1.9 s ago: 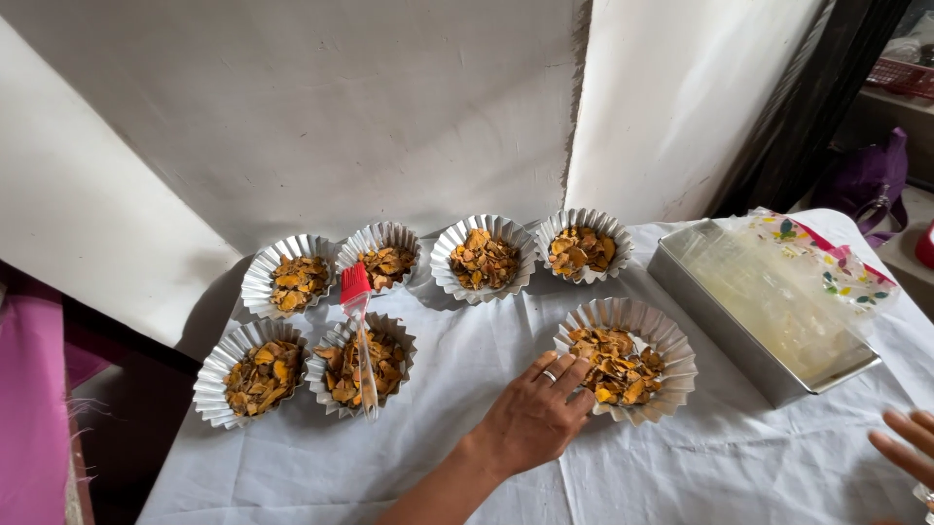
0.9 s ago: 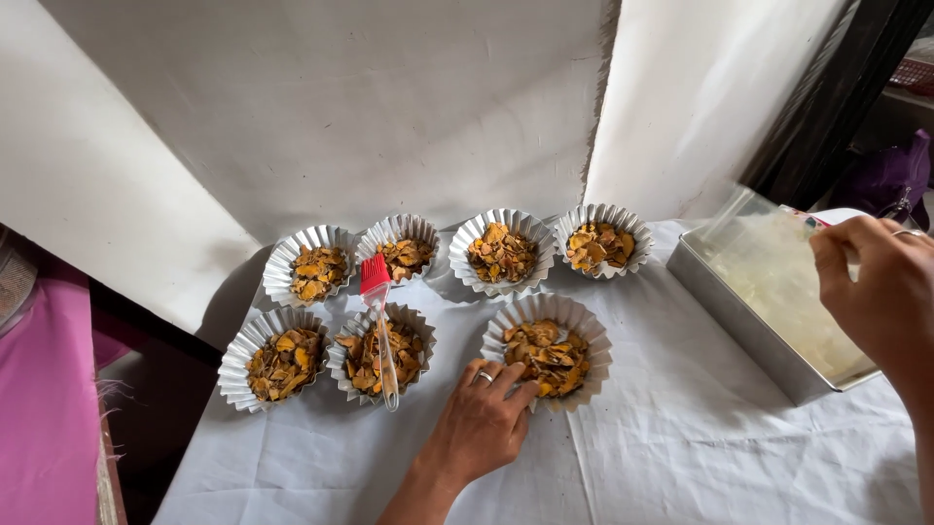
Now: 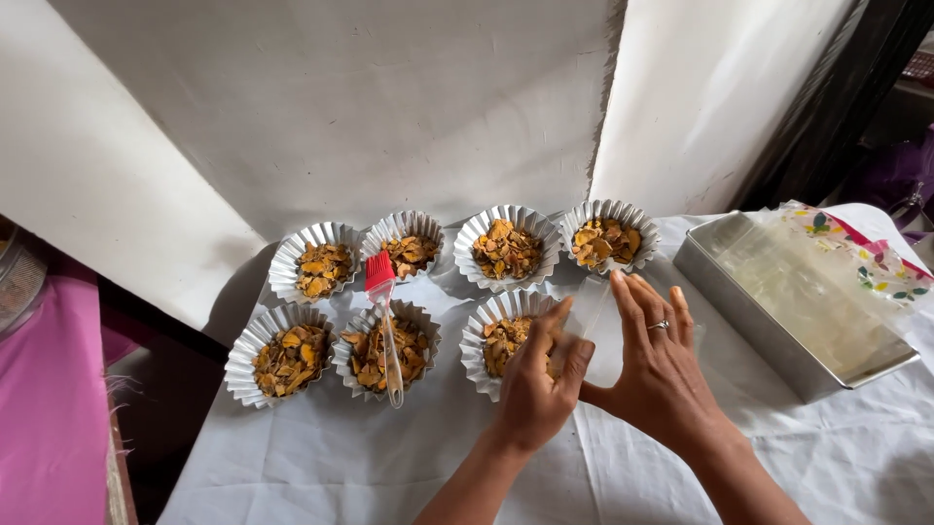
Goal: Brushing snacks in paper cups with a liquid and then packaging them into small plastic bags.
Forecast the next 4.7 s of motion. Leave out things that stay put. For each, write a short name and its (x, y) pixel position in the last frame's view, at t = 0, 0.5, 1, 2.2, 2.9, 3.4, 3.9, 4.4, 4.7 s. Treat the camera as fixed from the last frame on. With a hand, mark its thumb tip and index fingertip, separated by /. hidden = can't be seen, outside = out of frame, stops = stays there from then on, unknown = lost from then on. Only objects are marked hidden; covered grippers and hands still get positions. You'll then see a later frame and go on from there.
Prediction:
small clear plastic bag: (620, 332) (628, 338) (644, 318) (617, 342) (644, 317) (629, 332) (632, 339) (615, 344) (618, 342)
bunch of dried orange snack chips: (512, 347) (512, 347) (528, 351) (535, 347) (531, 347) (531, 342) (537, 345) (535, 352) (542, 348)
left hand: (589, 348)/(567, 300) (598, 377)/(608, 361) (541, 363)/(523, 323) (553, 328)/(558, 323) (541, 374)/(516, 335) (535, 362)/(522, 344) (516, 353)/(521, 339) (544, 336)/(545, 323) (564, 342)/(549, 321)
right hand: (574, 379)/(616, 276) (586, 361)/(600, 302) (599, 347)/(630, 277) (560, 378)/(583, 294) (596, 354)/(642, 269) (577, 371)/(602, 289) (581, 376)/(600, 293) (563, 384)/(580, 300) (561, 386)/(578, 299)

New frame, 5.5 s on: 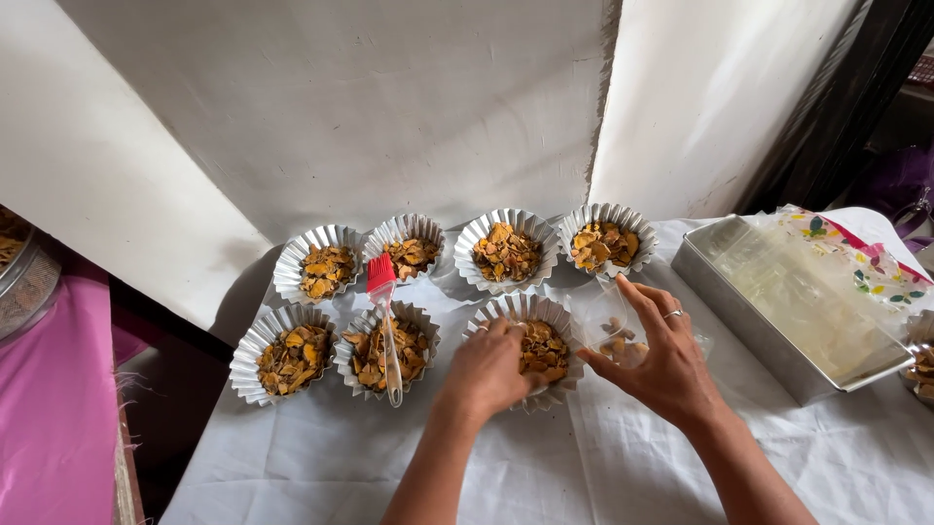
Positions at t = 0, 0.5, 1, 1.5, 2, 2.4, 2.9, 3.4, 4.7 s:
fluted metal cup: (525, 351) (525, 351) (525, 351) (525, 351) (525, 351) (525, 351) (539, 351) (554, 348) (565, 350)
small clear plastic bag: (636, 330) (631, 337) (612, 345) (612, 344) (610, 341) (609, 343) (646, 317) (657, 322) (652, 330)
bunch of dried orange snack chips: (539, 350) (543, 349) (537, 332) (553, 334) (563, 337) (576, 342) (629, 319) (626, 324) (624, 333)
left hand: (539, 375)/(522, 330) (539, 359)/(533, 339) (556, 336)/(547, 320) (543, 335)/(557, 304) (537, 329)/(547, 308) (553, 335)/(556, 335) (612, 412)/(589, 376) (571, 364)/(560, 330) (550, 320)/(538, 332)
right hand: (587, 364)/(620, 279) (587, 373)/(598, 292) (564, 382)/(585, 298) (561, 377)/(585, 295) (560, 377)/(597, 289) (561, 376)/(592, 291) (600, 344)/(647, 262) (602, 360)/(633, 271) (605, 368)/(626, 275)

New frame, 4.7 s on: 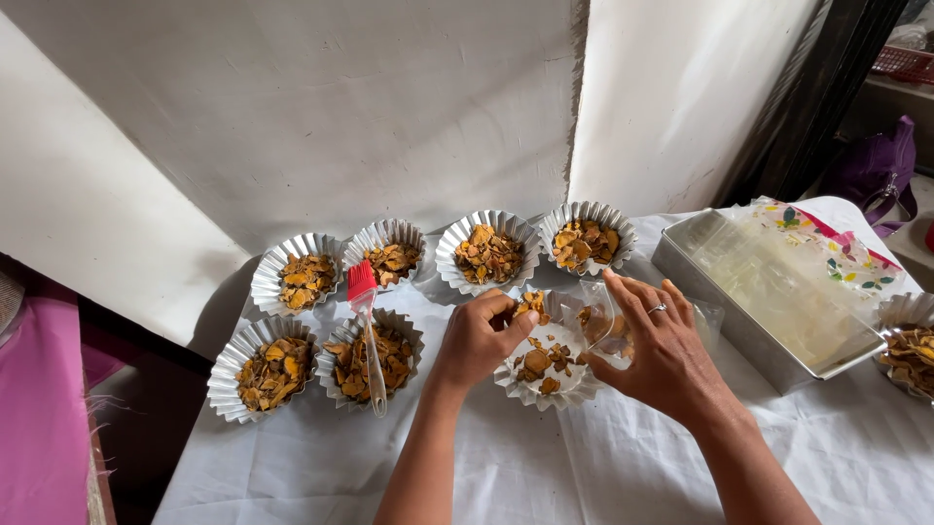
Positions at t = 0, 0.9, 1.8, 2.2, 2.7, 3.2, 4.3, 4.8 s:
small clear plastic bag: (632, 324) (655, 290) (638, 312) (608, 329) (625, 311) (624, 307) (619, 316) (609, 323)
bunch of dried orange snack chips: (606, 328) (646, 287) hidden hidden (613, 299) (615, 298) (607, 309) (599, 317)
left hand: (532, 319)/(521, 331) (541, 316)/(534, 300) (537, 361)/(537, 349) (551, 311)/(548, 294) (539, 306)/(545, 294) (555, 356)/(562, 357) (533, 371)/(541, 356) (536, 326)/(538, 322)
right hand: (588, 364)/(604, 271) (609, 322)/(682, 242) (583, 344)/(608, 274) (577, 361)/(591, 286) (591, 338)/(632, 266) (594, 330)/(635, 264) (587, 339)/(619, 271) (584, 352)/(605, 279)

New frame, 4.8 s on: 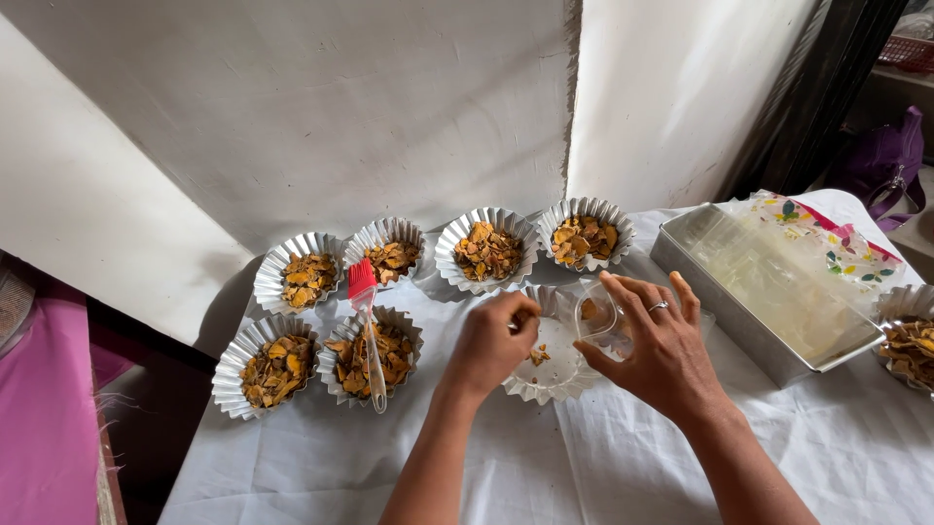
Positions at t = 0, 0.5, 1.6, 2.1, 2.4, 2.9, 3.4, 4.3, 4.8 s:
small clear plastic bag: (606, 318) (591, 327) (598, 314) (586, 320) (599, 313) (594, 317) (592, 325) (621, 346) (615, 357)
bunch of dried orange snack chips: (595, 312) (579, 322) (589, 309) (577, 314) (589, 308) (585, 311) (582, 319) (624, 351) (613, 366)
left hand: (534, 322)/(536, 318) (550, 304)/(564, 289) (529, 319)/(529, 319) (532, 299)/(532, 292) (530, 365)/(525, 358) (524, 342)/(527, 337) (588, 347)/(567, 312) (596, 374)/(596, 358) (585, 342)/(581, 339)
right hand: (582, 347)/(601, 275) (575, 367)/(586, 284) (581, 352)/(602, 273) (575, 357)/(592, 278) (583, 351)/(604, 271) (581, 354)/(598, 275) (573, 360)/(601, 283) (620, 315)/(599, 318) (620, 329)/(606, 325)

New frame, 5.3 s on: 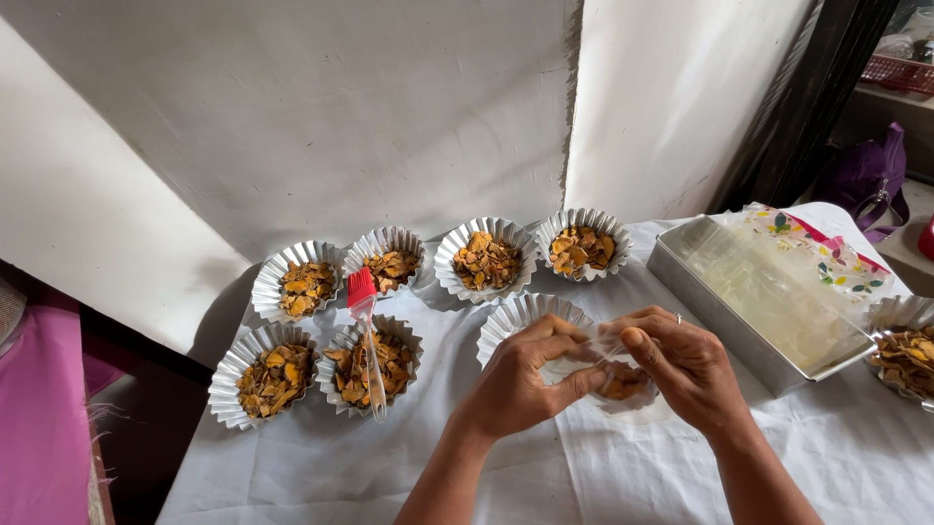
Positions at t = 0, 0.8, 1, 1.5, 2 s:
small clear plastic bag: (619, 367) (611, 373) (605, 366) (530, 315) (507, 306)
bunch of dried orange snack chips: (619, 381) (614, 386) (605, 376) (530, 327) (507, 313)
left hand: (599, 374)/(598, 359) (599, 355)/(572, 361) (596, 352)/(562, 364) (482, 307)/(490, 307) (449, 295)/(459, 292)
right hand: (629, 334)/(603, 337) (613, 347)/(634, 362) (617, 345)/(632, 355) (642, 309)/(619, 282) (600, 355)/(601, 319)

